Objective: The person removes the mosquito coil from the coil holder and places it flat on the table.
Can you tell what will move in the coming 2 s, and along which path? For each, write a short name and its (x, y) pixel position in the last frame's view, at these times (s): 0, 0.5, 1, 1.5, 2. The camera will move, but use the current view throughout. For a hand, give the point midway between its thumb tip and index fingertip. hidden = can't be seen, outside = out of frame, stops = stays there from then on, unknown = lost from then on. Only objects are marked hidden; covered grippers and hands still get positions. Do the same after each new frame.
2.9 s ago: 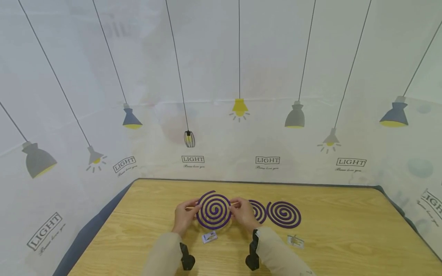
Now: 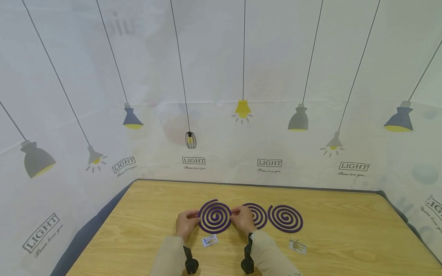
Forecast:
left hand: (202, 212) (202, 212) (202, 212) (201, 210) (197, 202)

